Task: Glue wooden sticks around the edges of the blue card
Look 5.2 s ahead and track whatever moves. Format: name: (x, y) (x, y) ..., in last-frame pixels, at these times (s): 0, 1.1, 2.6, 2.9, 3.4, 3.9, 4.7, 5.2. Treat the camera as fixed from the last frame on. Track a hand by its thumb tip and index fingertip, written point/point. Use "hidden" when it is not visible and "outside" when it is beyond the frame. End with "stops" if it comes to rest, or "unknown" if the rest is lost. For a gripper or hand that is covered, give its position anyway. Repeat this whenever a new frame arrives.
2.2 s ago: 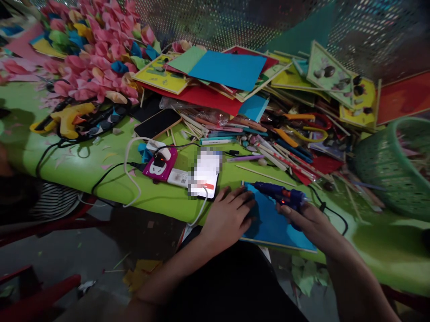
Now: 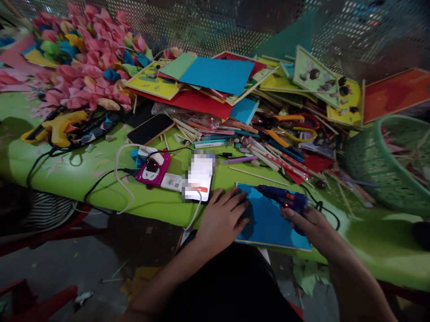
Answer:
dark blue hot glue gun: (288, 198) hidden (291, 198) (298, 200) (299, 200) (303, 201) stops

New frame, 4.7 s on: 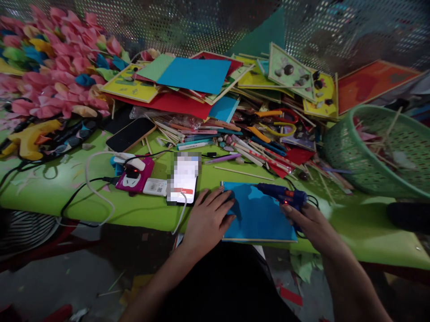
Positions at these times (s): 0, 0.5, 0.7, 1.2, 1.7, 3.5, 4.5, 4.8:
right hand: (280, 204)/(285, 217) (283, 204)/(279, 210) (284, 204)/(278, 207) (281, 204)/(284, 215) (281, 203)/(285, 213) (284, 203)/(278, 209) unknown

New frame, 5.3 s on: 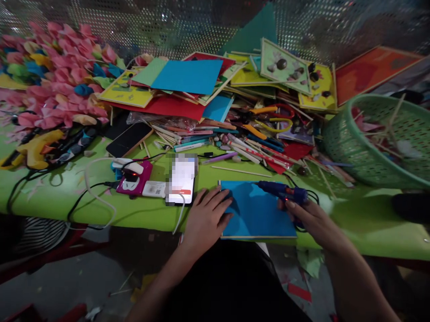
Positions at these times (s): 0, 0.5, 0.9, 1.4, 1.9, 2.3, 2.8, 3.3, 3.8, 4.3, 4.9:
dark blue hot glue gun: (287, 192) (287, 191) (289, 192) (293, 192) (297, 194) (304, 193) (306, 193) (310, 194) (307, 193) (316, 194) (320, 195)
right hand: (283, 200)/(279, 208) (282, 199)/(281, 210) (285, 199)/(283, 211) (288, 198)/(286, 211) (294, 200)/(292, 213) (299, 200)/(300, 214) (302, 199)/(300, 214) (307, 200)/(296, 210) (302, 200)/(298, 213) (310, 199)/(305, 213) (315, 201)/(309, 215)

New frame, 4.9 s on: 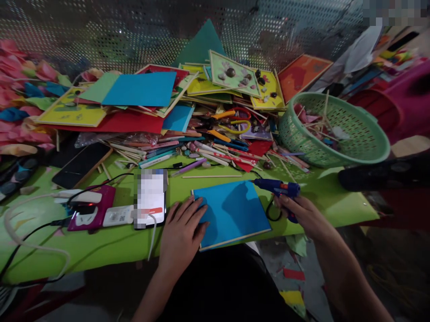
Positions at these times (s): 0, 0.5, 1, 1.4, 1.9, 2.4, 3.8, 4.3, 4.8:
dark blue hot glue gun: (282, 188) (276, 188) (279, 188) (278, 187) (275, 188) (269, 189) (319, 190) stops
left hand: (205, 221)/(209, 207) (205, 221)/(209, 207) (205, 221)/(209, 207) (205, 221)/(209, 208) (206, 220)/(209, 207) (205, 221)/(209, 207) (193, 175)/(199, 169) (192, 173)/(195, 176) (197, 181)/(199, 183)
right hand: (277, 195)/(277, 207) (271, 196)/(273, 208) (275, 195)/(276, 208) (273, 195)/(274, 207) (270, 195)/(272, 208) (264, 196)/(267, 209) (351, 196)/(344, 205) (287, 176)/(285, 182) (239, 172)/(230, 170)

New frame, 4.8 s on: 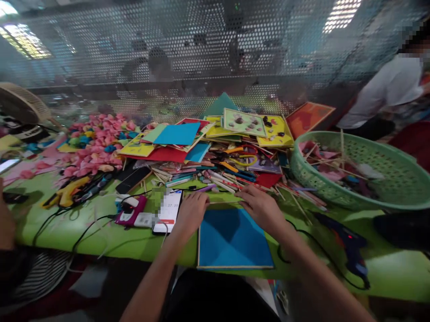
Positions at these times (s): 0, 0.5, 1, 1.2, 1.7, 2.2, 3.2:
long thin wooden stick: (225, 203) (227, 211) (233, 209) (229, 212) (229, 214) (231, 213) (232, 212)
left hand: (206, 202)/(208, 204) (210, 212)/(211, 212) (206, 228)/(210, 222) (207, 228)/(209, 222) (207, 228)/(209, 222) (209, 228)/(211, 213) (208, 226)/(211, 212)
right hand: (242, 199)/(234, 196) (242, 208)/(238, 208) (244, 209)/(239, 207) (241, 211)/(236, 210) (240, 213)/(234, 212) (239, 211)/(234, 210) (259, 220)/(250, 211)

